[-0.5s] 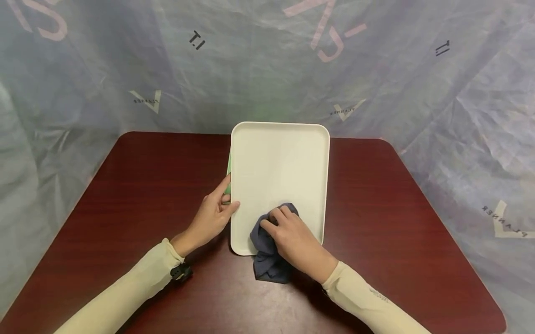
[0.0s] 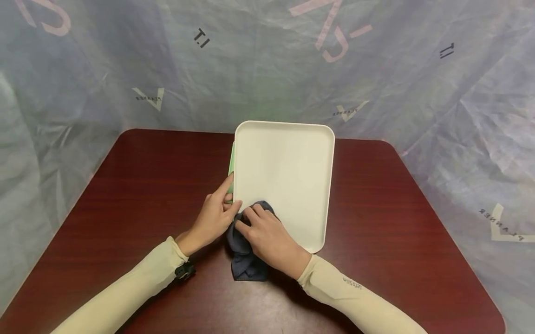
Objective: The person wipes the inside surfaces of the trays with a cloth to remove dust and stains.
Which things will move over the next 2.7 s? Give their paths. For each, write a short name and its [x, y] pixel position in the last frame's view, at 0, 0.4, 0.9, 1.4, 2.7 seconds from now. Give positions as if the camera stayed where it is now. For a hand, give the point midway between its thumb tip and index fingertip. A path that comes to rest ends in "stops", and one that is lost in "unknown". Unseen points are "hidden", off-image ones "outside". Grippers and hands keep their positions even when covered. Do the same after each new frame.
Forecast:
dark blue-gray cloth: [248, 242] [247, 248] [271, 251] [301, 246] hidden
right hand: [247, 227] [247, 232] [271, 234] [303, 230] unknown

